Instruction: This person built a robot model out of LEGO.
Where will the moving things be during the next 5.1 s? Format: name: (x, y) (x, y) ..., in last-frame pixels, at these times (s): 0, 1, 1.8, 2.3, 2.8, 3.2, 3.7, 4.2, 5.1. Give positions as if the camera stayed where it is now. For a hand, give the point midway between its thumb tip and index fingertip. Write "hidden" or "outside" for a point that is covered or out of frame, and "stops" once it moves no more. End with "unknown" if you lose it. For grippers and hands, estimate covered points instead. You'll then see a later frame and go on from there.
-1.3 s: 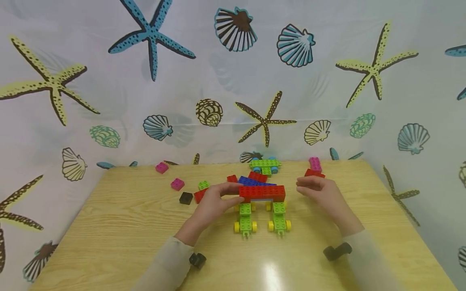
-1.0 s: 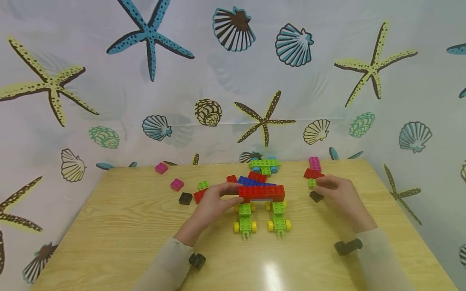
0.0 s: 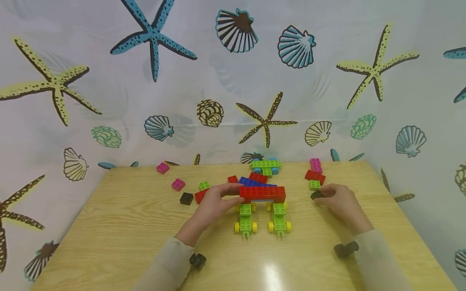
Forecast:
black square brick: (317, 195) (301, 182) (284, 187) stops
left hand: (231, 187) (231, 187) (231, 188) (231, 188) (231, 188) (231, 188) (231, 188) (231, 189) (212, 182)
right hand: (297, 190) (283, 177) (270, 182) (270, 182) (269, 185) (269, 186) (267, 185) (266, 186) (255, 186)

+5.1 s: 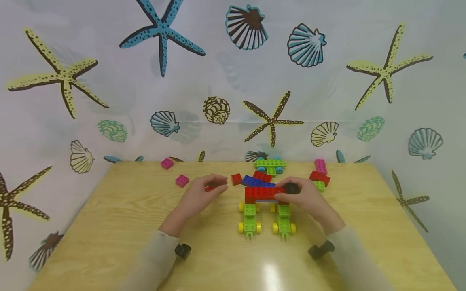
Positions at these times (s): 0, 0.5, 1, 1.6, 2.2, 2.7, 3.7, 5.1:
black square brick: (191, 195) (191, 195) (191, 193) (192, 188) (218, 182) (238, 184) (244, 190) (244, 192)
left hand: (216, 179) (184, 183) (184, 190) (185, 184) (208, 176) (226, 180) (231, 185) (234, 186)
right hand: (259, 185) (259, 186) (259, 186) (259, 186) (260, 186) (259, 187) (259, 187) (270, 186)

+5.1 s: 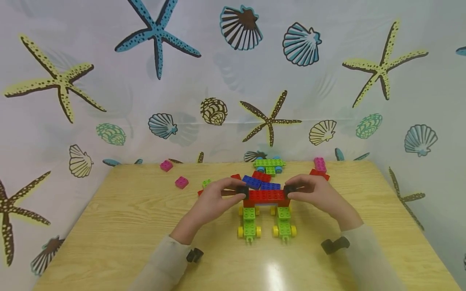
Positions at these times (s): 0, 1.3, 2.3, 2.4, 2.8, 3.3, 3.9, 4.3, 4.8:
LEGO model with red beam on green wheeled bases: (267, 211) (266, 212) (263, 214) (262, 215) (262, 214) (260, 214) (256, 213) (252, 214) (250, 214)
black square brick: (290, 191) (290, 192) (286, 194) (286, 194) (286, 195) (283, 194) (280, 194) (276, 195) (275, 196)
black square brick: (242, 192) (242, 193) (238, 195) (238, 195) (238, 196) (236, 195) (231, 195) (227, 196) (226, 196)
left hand: (232, 186) (234, 190) (230, 193) (230, 193) (230, 194) (228, 193) (224, 194) (221, 195) (220, 192)
right hand: (269, 186) (268, 190) (269, 190) (268, 190) (269, 190) (270, 187) (278, 183) (288, 175) (301, 156)

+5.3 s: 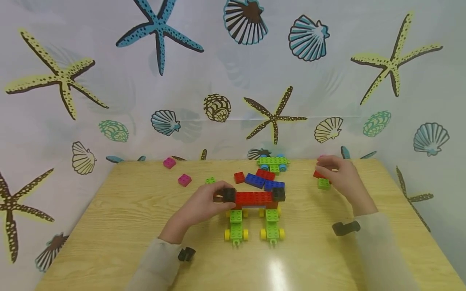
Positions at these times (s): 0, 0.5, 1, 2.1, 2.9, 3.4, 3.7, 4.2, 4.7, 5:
lime green square brick: (323, 184) hidden hidden (320, 183) (317, 179) (305, 174) (290, 176) (272, 187) (265, 194) (266, 196)
right hand: (295, 161) (280, 170) (293, 171) (299, 177) (296, 175) (284, 170) (271, 173) (255, 182) (250, 188) (250, 190)

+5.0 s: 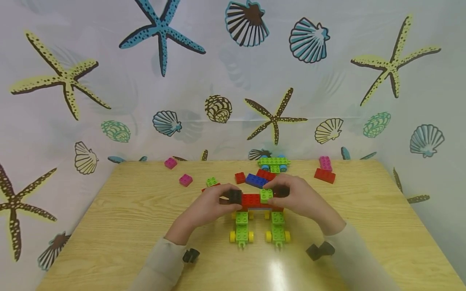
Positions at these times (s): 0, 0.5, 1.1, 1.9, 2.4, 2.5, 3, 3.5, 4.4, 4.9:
LEGO model with red beam on green wheeled bases: (260, 214) (260, 214) (260, 214) (260, 214) (260, 214) (260, 214) (259, 215) (261, 215) (299, 220) (300, 220)
black square brick: (282, 192) (282, 192) (282, 192) (282, 192) (282, 192) (282, 192) (279, 195) (282, 195) (325, 200) (326, 200)
black square brick: (235, 196) (235, 196) (235, 196) (235, 196) (235, 196) (235, 196) (234, 196) (237, 197) (277, 200) (276, 201)
lime green square brick: (267, 196) (267, 195) (266, 196) (266, 196) (266, 197) (266, 197) (265, 195) (268, 197) (309, 202) (309, 201)
right hand: (251, 190) (247, 190) (247, 192) (246, 193) (247, 193) (247, 193) (246, 192) (248, 194) (285, 197) (286, 196)

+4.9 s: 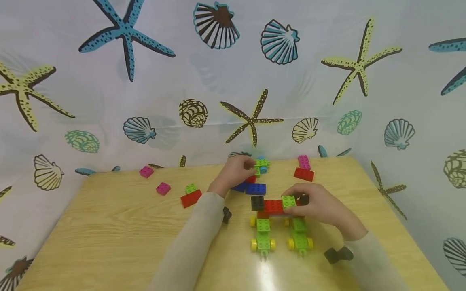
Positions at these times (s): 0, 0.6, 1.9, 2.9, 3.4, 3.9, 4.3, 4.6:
LEGO model with red beam on green wheeled bases: (281, 221) (281, 221) (281, 221) (272, 222) stops
black square brick: (304, 200) (304, 200) (304, 200) (294, 201) stops
black square brick: (257, 203) (257, 203) (257, 203) (250, 199) (250, 201) (250, 201) (249, 205) (245, 205)
lime green square brick: (289, 202) (289, 202) (289, 202) (279, 203) (279, 203) (279, 203) (278, 204) (275, 205)
lime green square brick: (257, 171) (256, 175) (253, 169) (267, 201) (267, 203) (267, 204) (266, 206) (263, 206)
left hand: (242, 166) (242, 171) (240, 168) (253, 197) (253, 198) (253, 200) (251, 201) (248, 201)
right hand: (267, 198) (267, 198) (266, 198) (257, 199) (257, 200) (257, 200) (258, 201) (266, 198)

